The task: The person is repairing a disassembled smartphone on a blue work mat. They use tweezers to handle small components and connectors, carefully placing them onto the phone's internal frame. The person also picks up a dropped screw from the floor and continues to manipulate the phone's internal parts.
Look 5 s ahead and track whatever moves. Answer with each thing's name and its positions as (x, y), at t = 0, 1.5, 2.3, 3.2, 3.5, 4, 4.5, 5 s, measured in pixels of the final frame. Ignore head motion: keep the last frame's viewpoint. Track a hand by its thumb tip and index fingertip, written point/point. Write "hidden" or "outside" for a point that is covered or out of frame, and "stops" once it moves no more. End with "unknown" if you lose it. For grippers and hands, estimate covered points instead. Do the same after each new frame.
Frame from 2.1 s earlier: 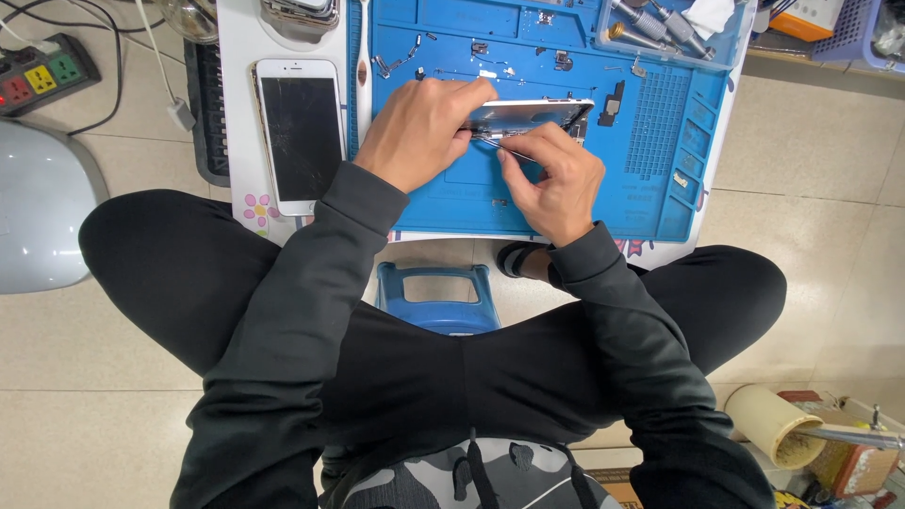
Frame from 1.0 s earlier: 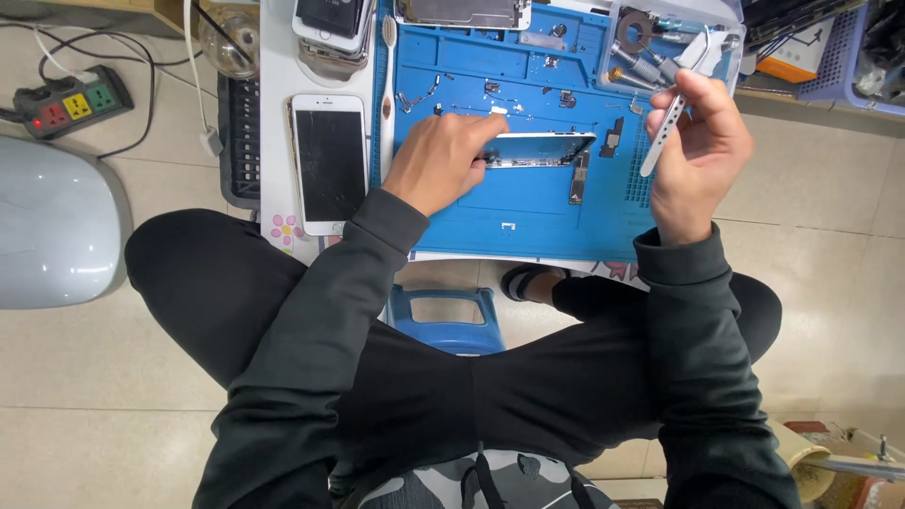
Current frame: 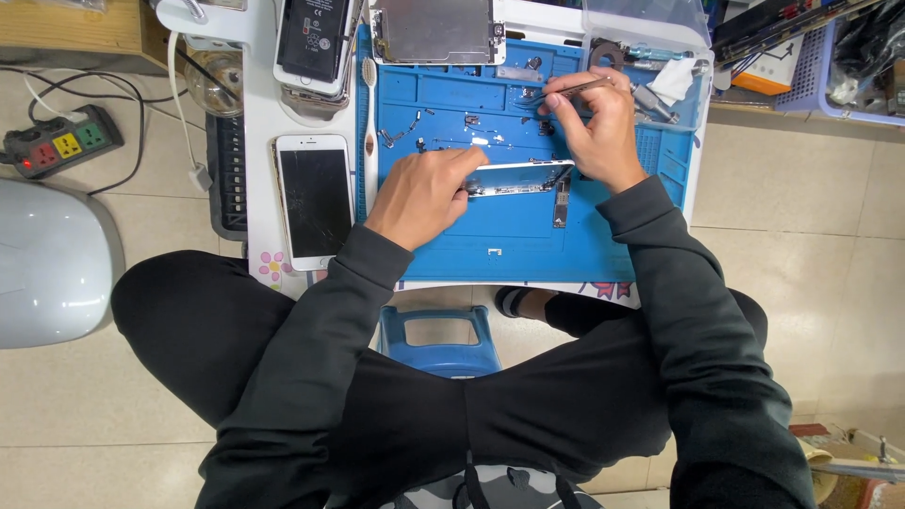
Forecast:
curved metal tweezers: (568, 91) (570, 90) (566, 147) (584, 143) (573, 150) (568, 150) (568, 149) (602, 133)
left hand: (460, 185)/(478, 167) (488, 166)/(494, 143) (490, 167)/(497, 154) (493, 173)/(499, 168) (493, 175)/(501, 170) (491, 172)/(502, 170) (492, 174)/(502, 167) (494, 179)/(502, 173)
right hand: (551, 94)/(543, 113) (554, 90)/(543, 110) (547, 148)/(536, 153) (565, 147)/(553, 151) (549, 147)/(539, 155) (545, 148)/(533, 156) (544, 148)/(533, 156) (579, 132)/(567, 136)

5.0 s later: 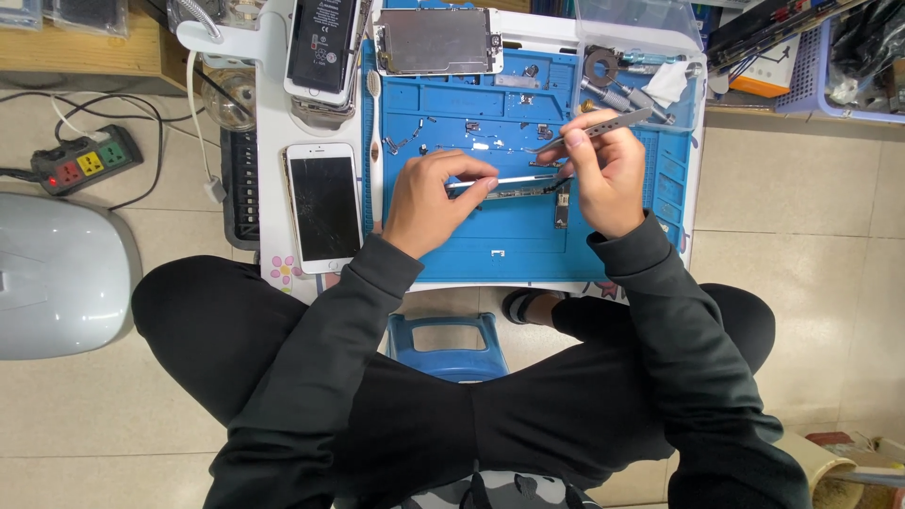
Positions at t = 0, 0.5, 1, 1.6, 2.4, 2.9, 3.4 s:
curved metal tweezers: (594, 131) (562, 112) (553, 114) (547, 117) (575, 130) (557, 223) (519, 220)
tiny metal screw part: hidden hidden (507, 126) (507, 126) (517, 124) (506, 218) (471, 205)
left hand: (491, 180)/(500, 174) (488, 177)/(498, 171) (492, 182)/(496, 184) (492, 182)/(495, 184) (495, 188)/(496, 178) (459, 194)/(491, 173) (459, 194)/(482, 177)
right hand: (571, 131)/(560, 136) (543, 110)/(539, 104) (531, 113)/(528, 113) (527, 115)/(525, 116) (557, 125)/(555, 121) (535, 222)/(536, 220) (501, 212)/(493, 212)

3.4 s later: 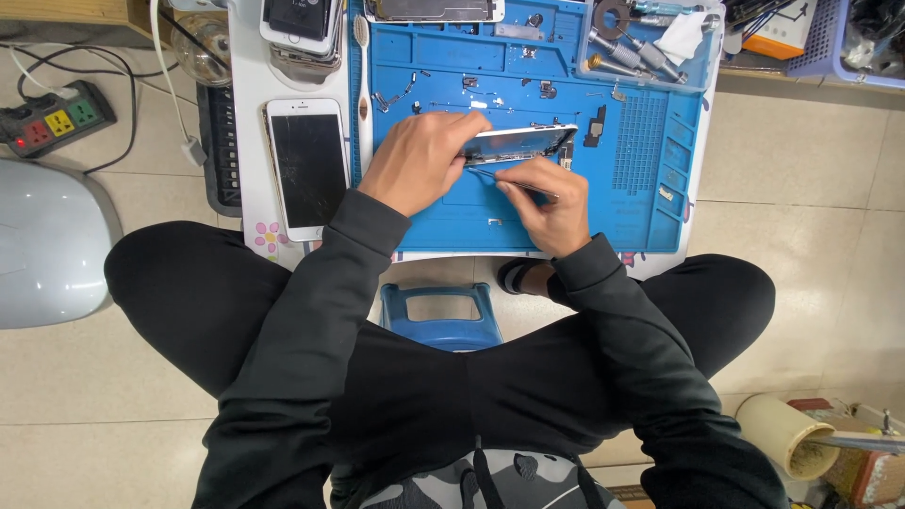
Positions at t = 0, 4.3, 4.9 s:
blue plastic stool: (440, 321) (435, 379) (429, 377)
right hand: (501, 176)/(493, 176) (441, 345)/(458, 347) (411, 399)/(421, 372)

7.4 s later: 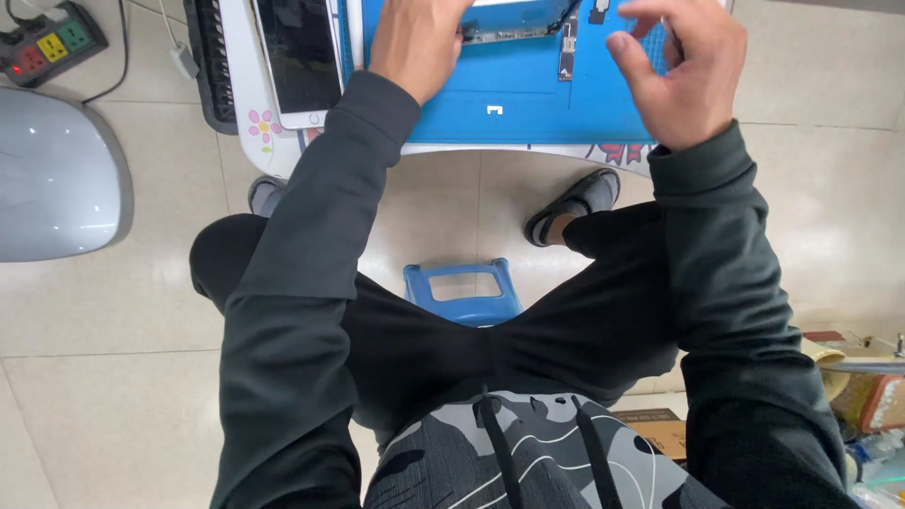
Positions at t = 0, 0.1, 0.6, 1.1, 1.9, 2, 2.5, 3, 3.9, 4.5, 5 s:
open smartphone frame: hidden (506, 26) (501, 24) (515, 2) (478, 44) (482, 48) (514, 2) stops
curved metal tweezers: hidden hidden (547, 12) outside (517, 13) (531, 2) (690, 120) (742, 63) stops
blue plastic stool: (462, 301) (462, 301) (462, 301) (462, 301) (462, 301) (462, 301) (462, 301) (462, 301) (435, 397) (391, 483) (405, 444)
right hand: (603, 42)/(614, 27) (579, 24)/outside (517, 6)/outside outside (496, 9)/outside outside (658, 104)/(664, 87) (501, 260)/(500, 251) (445, 473)/(412, 414) outside/(383, 472) (401, 503)/(397, 436)

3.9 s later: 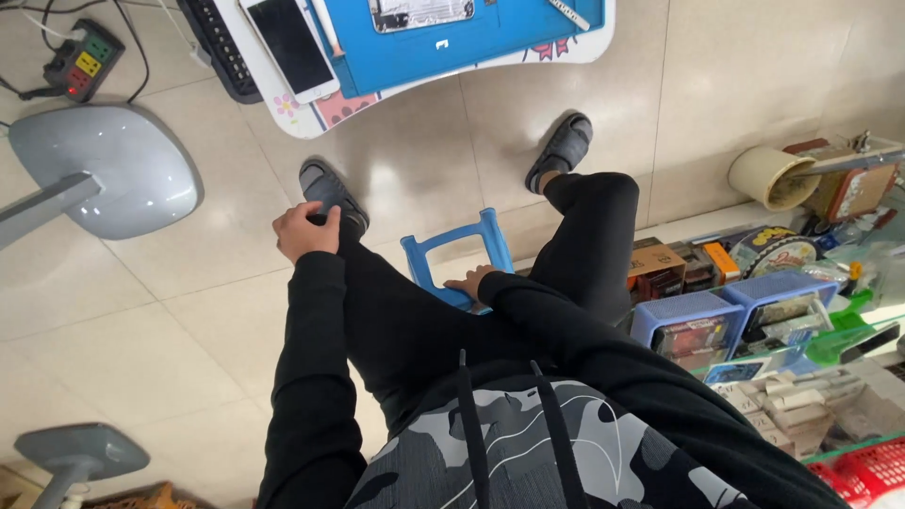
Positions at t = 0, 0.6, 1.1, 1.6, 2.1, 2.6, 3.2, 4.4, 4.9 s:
blue plastic stool: (457, 271) (439, 320) (446, 306) (441, 299) (434, 301) (434, 301) (434, 301) (434, 301) (437, 238)
left hand: (335, 214)/(319, 213) (342, 269)/(329, 262) (363, 230)/(352, 226) (417, 214)/(414, 205) (416, 248)/(413, 238) (408, 254)/(405, 244) (407, 255)/(403, 244) (418, 266)/(413, 255) (475, 262)/(462, 258)
right hand: (471, 312)/(444, 284) (441, 363)/(434, 317) (451, 340)/(440, 304) (449, 332)/(439, 311) (488, 232)/(503, 219) (477, 228)/(497, 216) (475, 229)/(496, 216) (489, 205)/(489, 206) (482, 112)/(472, 115)

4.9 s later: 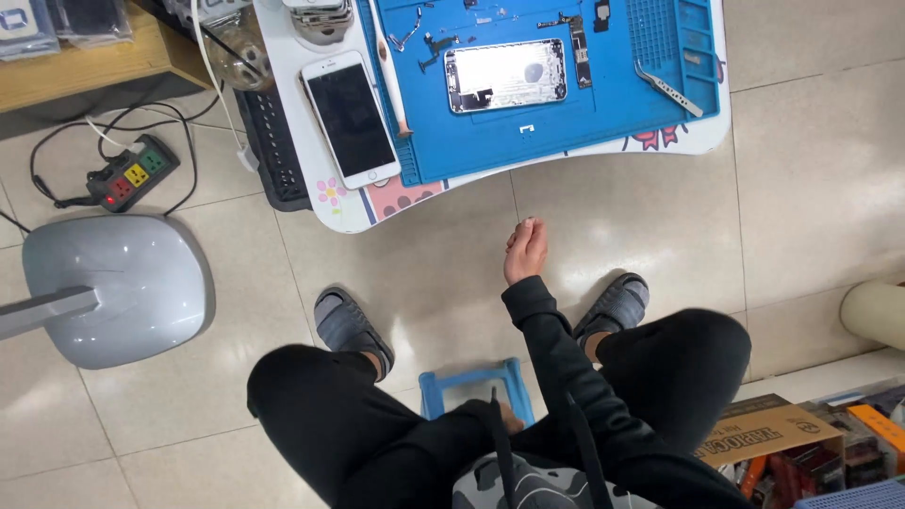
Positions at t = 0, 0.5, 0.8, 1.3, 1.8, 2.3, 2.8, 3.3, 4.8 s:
curved metal tweezers: (667, 89) (667, 89) (667, 89) (667, 89) (629, 86) (611, 84) (599, 83) outside outside
blue plastic stool: (475, 397) (527, 301) (489, 308) stops
tiny metal screw part: hidden hidden hidden hidden (472, 96) (478, 95) hidden hidden (483, 78)
left hand: (530, 432)/(510, 428) (537, 322)/(526, 322) (549, 270)/(545, 271) (525, 176)/(536, 172) (476, 99)/(482, 101) (476, 96)/(479, 97) (452, 81)/(451, 83) (441, 75)/(451, 83) (467, 94)/(474, 86)
right hand: (532, 225)/(520, 232) (611, 215)/(605, 224) (619, 235)/(615, 242) (529, 167)/(535, 169) (473, 96)/(477, 93) (489, 88)/(493, 81) (587, 131)/(590, 131) (549, 66)/(543, 63) (514, 61)/(517, 58)

